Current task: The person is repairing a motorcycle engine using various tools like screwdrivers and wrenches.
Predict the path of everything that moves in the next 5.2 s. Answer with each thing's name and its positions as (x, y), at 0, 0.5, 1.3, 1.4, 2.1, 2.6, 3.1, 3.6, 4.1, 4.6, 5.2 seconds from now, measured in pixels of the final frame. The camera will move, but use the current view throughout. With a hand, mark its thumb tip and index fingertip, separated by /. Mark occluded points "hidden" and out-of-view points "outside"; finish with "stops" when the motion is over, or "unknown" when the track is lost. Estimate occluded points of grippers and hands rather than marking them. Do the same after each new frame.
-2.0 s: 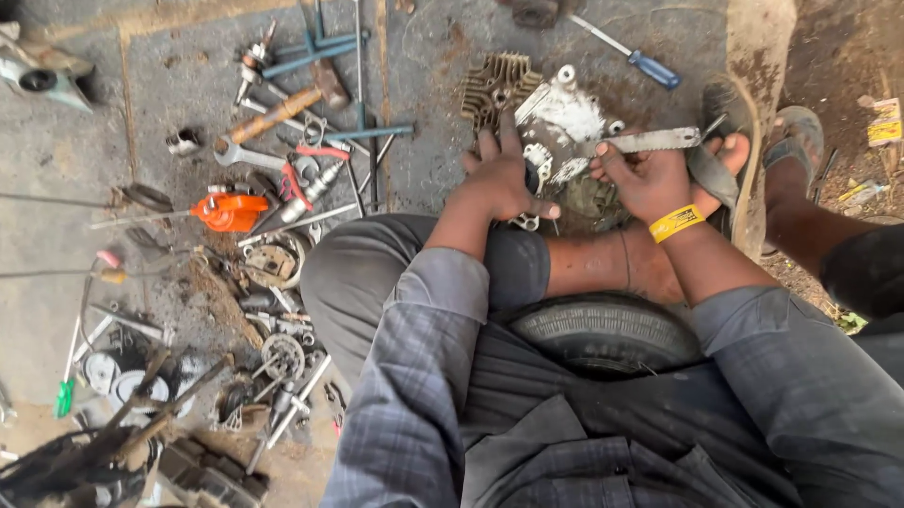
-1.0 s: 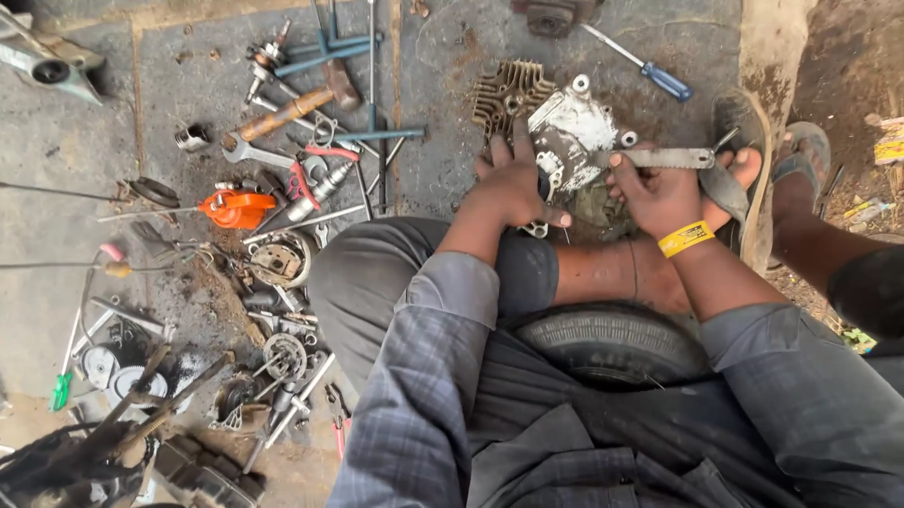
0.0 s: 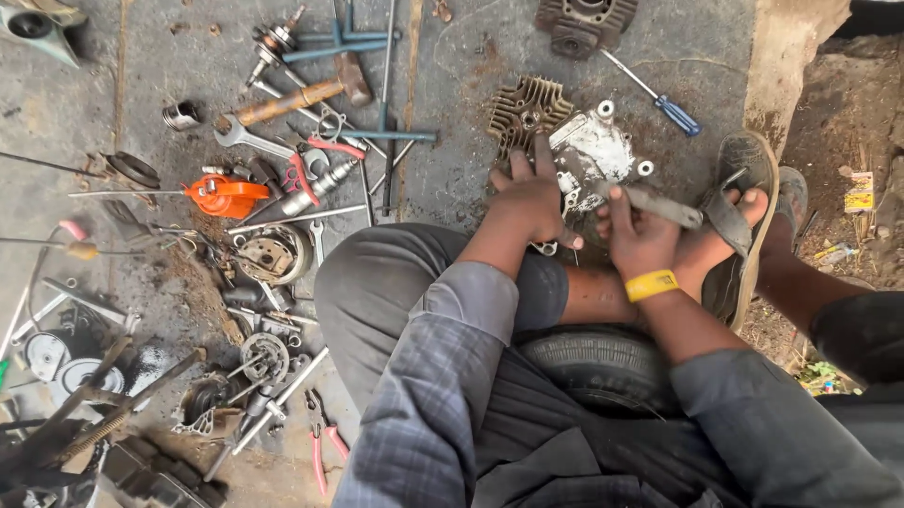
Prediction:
flat metal scraper blade: (651, 205) (636, 188) (626, 172) (645, 200) (632, 155) (646, 182) (661, 214) (698, 155) (677, 156) (665, 171) (688, 159)
silver engine crankcase: (585, 162) (581, 158) (587, 154) (585, 155) (587, 141) (587, 152) (585, 150) (583, 154) (585, 148) (584, 146) (584, 154)
left hand: (580, 244)/(534, 130) (577, 243)/(533, 134) (582, 243)/(537, 133) (583, 241)/(538, 130) (587, 236)/(540, 125) (584, 232)/(538, 120) (583, 233)/(539, 124) (586, 232)/(535, 127) (587, 223)/(533, 122) stops
right hand: (613, 186)/(607, 189) (604, 178)/(599, 186) (605, 170)/(604, 189) (610, 179)/(607, 195) (602, 155)/(600, 175) (613, 162)/(602, 192) (628, 187)/(625, 189) (673, 165)/(691, 180) (647, 161)/(655, 159) (646, 168)/(653, 166) (652, 158)/(657, 156)

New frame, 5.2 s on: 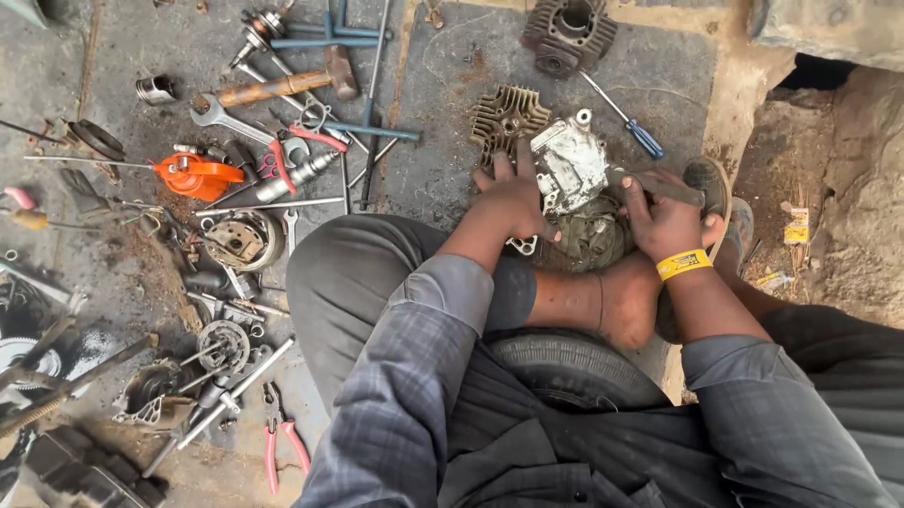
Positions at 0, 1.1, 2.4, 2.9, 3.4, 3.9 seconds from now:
flat metal scraper blade: (655, 185) (639, 190) (616, 219) (612, 227) (617, 223) (627, 230)
silver engine crankcase: (564, 169) (571, 159) (549, 170) stops
left hand: (560, 233)/(519, 134) (558, 235)/(519, 131) (558, 226)/(523, 125) (565, 214)/(519, 121) stops
right hand: (625, 180)/(628, 179) (619, 185)/(617, 185) (618, 231)/(632, 186) (628, 246)/(608, 227) (623, 238)/(609, 225) (617, 234)/(605, 215)

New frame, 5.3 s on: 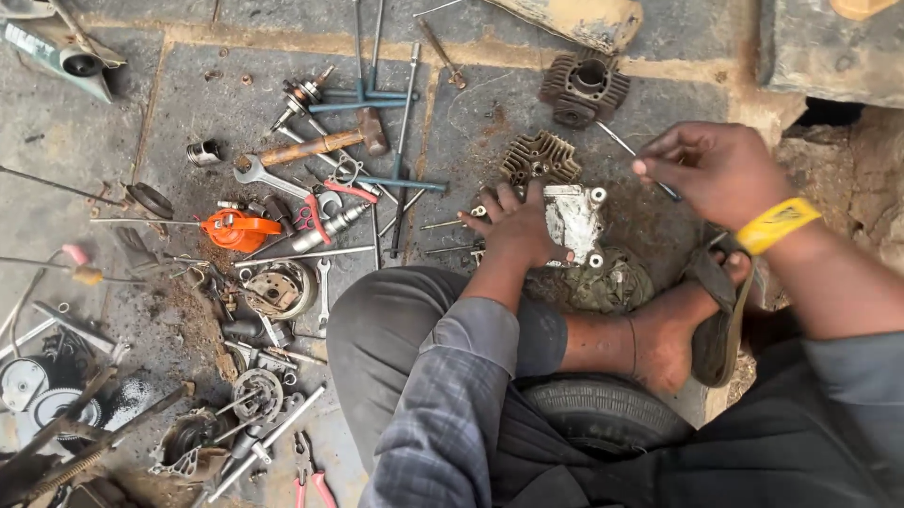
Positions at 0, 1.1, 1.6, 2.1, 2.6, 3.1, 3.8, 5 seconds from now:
flat metal scraper blade: (655, 152) (621, 174) (613, 179) (607, 213) (611, 214) (596, 221) (598, 203) (592, 191)
right hand: (635, 203)/(622, 173) (614, 189)/(614, 176) (616, 183)/(613, 170) (613, 207)/(618, 200) (618, 210)/(620, 201) (604, 213)/(605, 206) (595, 202)/(614, 195) (590, 197)/(591, 189)

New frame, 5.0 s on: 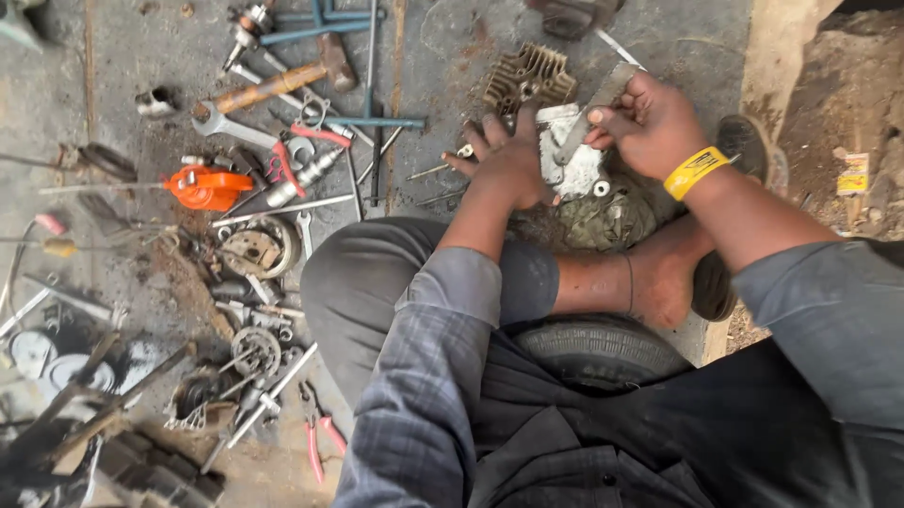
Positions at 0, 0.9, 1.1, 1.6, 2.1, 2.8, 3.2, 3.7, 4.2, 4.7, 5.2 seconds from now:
flat metal scraper blade: (593, 113) (579, 139) (581, 140) (582, 110) (577, 121) (599, 88) (619, 156) (616, 122) (577, 117) (561, 115) (574, 120)
left hand: (559, 199)/(527, 97) (562, 204)/(529, 97) (561, 203)/(529, 97) (564, 206)/(530, 99) (548, 202)/(527, 99) (550, 197)/(528, 96) (542, 185)/(513, 92) (549, 166)/(496, 97) (545, 169)/(492, 96) (546, 167)/(492, 97) (545, 166)/(485, 93)
right hand: (592, 121)/(592, 111) (578, 141)/(589, 134) (589, 131)/(593, 126) (582, 111)/(588, 102) (581, 112)/(591, 113) (591, 102)/(598, 99) (592, 159)/(615, 139) (595, 134)/(601, 137) (598, 120)/(611, 127) (571, 122)/(589, 119) (571, 126)/(592, 135)

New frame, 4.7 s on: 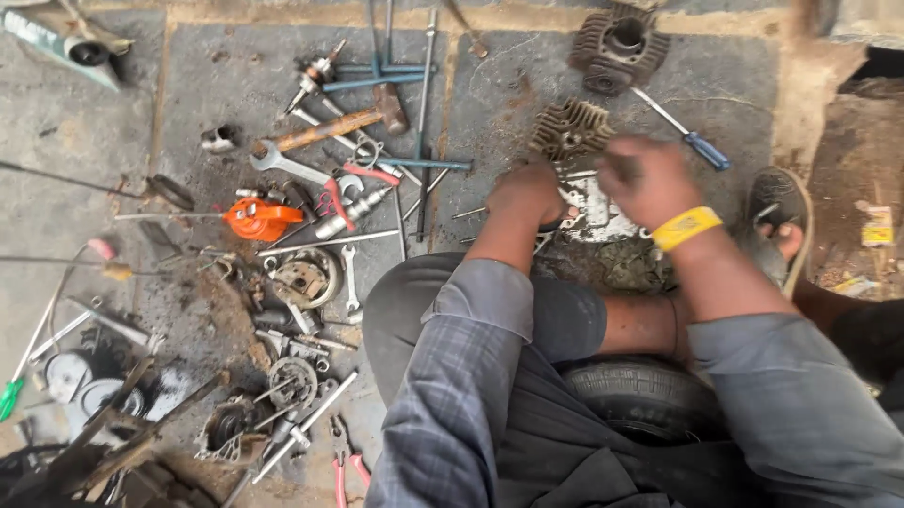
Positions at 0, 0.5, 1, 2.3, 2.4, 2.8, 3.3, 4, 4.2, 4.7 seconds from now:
flat metal scraper blade: (593, 165) (605, 170) (648, 176) (657, 202) (676, 198) (655, 189) (641, 209) (675, 213) (667, 219) (671, 211)
silver engine crankcase: (588, 203) (579, 195) (590, 191) (600, 206) (603, 219) (603, 214) (597, 215) (618, 200) stops
left hand: (576, 212)/(523, 147) (574, 212)/(517, 143) (573, 211)/(525, 151) (582, 261)/(575, 159) (584, 260)/(577, 159) (583, 263)/(570, 167) (578, 269)/(574, 165) (611, 265)/(576, 160) (612, 271)/(578, 160) (605, 259)/(576, 161)
right hand: (603, 172)/(620, 169) (602, 175)/(622, 184) (638, 183)/(657, 186) (652, 215)/(662, 211) (657, 205)/(666, 201) (657, 190)/(659, 186) (635, 226)/(644, 222) (668, 221)/(658, 213) (661, 220)/(650, 211) (667, 210)/(655, 207)

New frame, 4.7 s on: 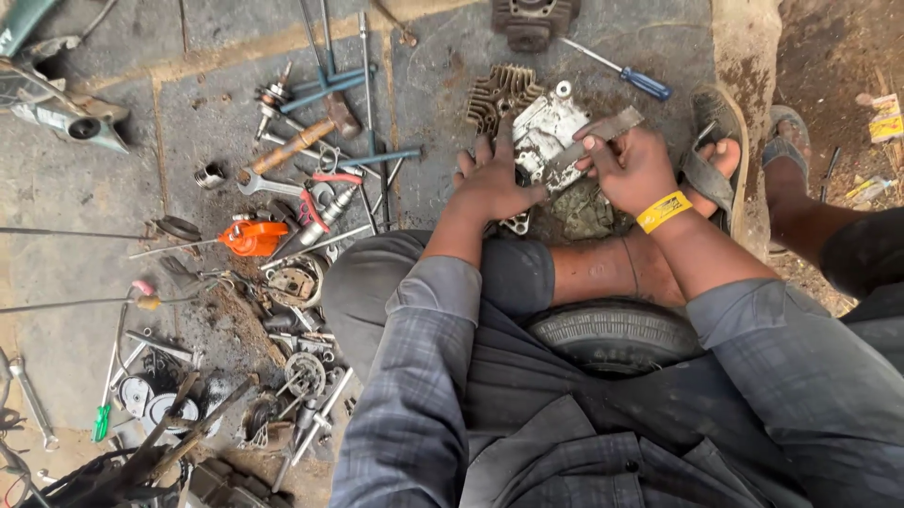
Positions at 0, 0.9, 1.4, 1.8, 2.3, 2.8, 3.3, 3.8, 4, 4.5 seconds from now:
flat metal scraper blade: (593, 138) (594, 141) (589, 142) (576, 157) (591, 152) (596, 144) (571, 166) (612, 152) (618, 151) (589, 167)
left hand: (545, 199)/(501, 112) (534, 181)/(498, 121) (521, 165)/(500, 116) (522, 165)/(500, 115) (524, 170)/(500, 119) (527, 170)/(501, 118) (530, 174)/(502, 112) (531, 179)/(500, 113) (535, 191)/(500, 111) (529, 202)/(503, 111)
right hand: (587, 138)/(579, 138) (576, 166)/(572, 161) (576, 149)/(586, 158) (574, 159)/(580, 159) (576, 158)/(574, 158) (587, 142)/(582, 144) (575, 160)/(568, 160) (600, 148)/(593, 146) (603, 153)/(598, 150) (591, 161)/(588, 159)

